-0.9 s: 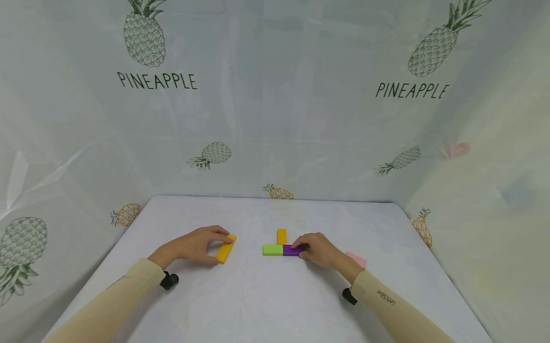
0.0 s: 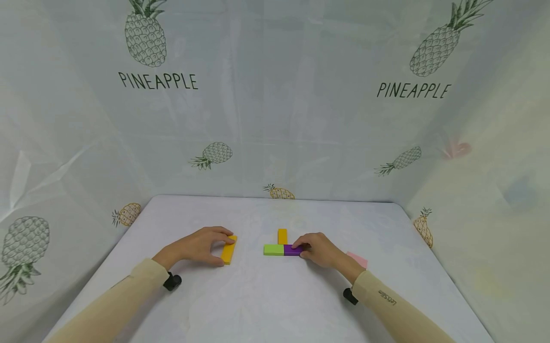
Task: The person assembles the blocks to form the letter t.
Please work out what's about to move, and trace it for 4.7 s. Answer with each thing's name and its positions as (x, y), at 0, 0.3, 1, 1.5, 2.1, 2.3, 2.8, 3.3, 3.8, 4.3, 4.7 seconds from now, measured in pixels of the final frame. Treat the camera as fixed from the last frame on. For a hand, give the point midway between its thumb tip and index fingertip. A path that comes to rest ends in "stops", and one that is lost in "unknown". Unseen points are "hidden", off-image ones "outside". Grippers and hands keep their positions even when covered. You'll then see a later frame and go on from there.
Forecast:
long yellow block: (229, 251) (232, 251) (236, 250) (245, 252) (259, 260) (262, 263) (273, 273) (279, 275) (281, 276) stops
left hand: (228, 257) (231, 257) (237, 256) (247, 260) (262, 268) (265, 271) (277, 280) (283, 284) stops

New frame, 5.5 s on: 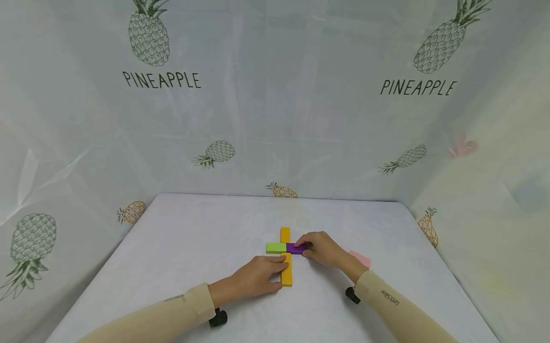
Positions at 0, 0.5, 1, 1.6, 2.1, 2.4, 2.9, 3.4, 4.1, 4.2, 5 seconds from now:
right hand: (300, 253) (300, 253) (300, 254) (300, 254) (300, 255) (312, 255) (329, 258) (332, 261) stops

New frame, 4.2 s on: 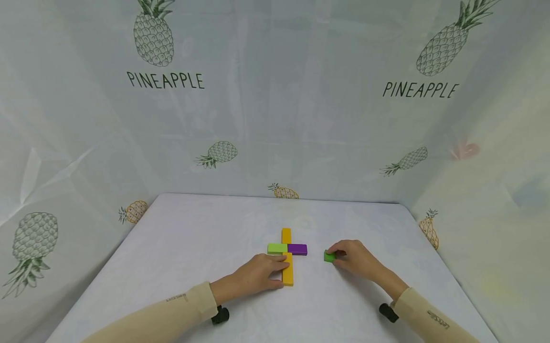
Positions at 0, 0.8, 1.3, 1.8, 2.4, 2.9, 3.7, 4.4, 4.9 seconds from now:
green square block: (330, 256) (329, 260) (324, 271) (315, 282) (307, 290) (301, 293) (297, 294) stops
right hand: (334, 262) (333, 266) (328, 277) (318, 289) (308, 299) (303, 302) (298, 302) stops

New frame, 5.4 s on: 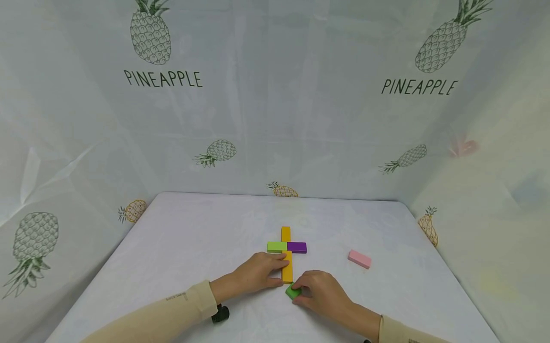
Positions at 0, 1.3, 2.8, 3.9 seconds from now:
right hand: (294, 302) (299, 296) (359, 261) (359, 262)

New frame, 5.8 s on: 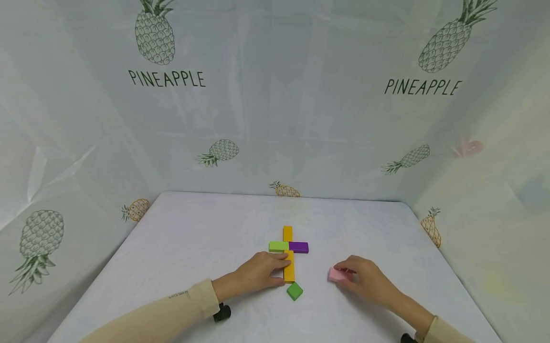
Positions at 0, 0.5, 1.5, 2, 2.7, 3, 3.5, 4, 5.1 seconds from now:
pink block: (339, 276) (332, 283) (323, 293) (319, 295) (316, 297) (315, 297) (315, 298) (314, 298) hidden
right hand: (340, 280) (332, 288) (321, 300) (317, 302) (313, 303) stops

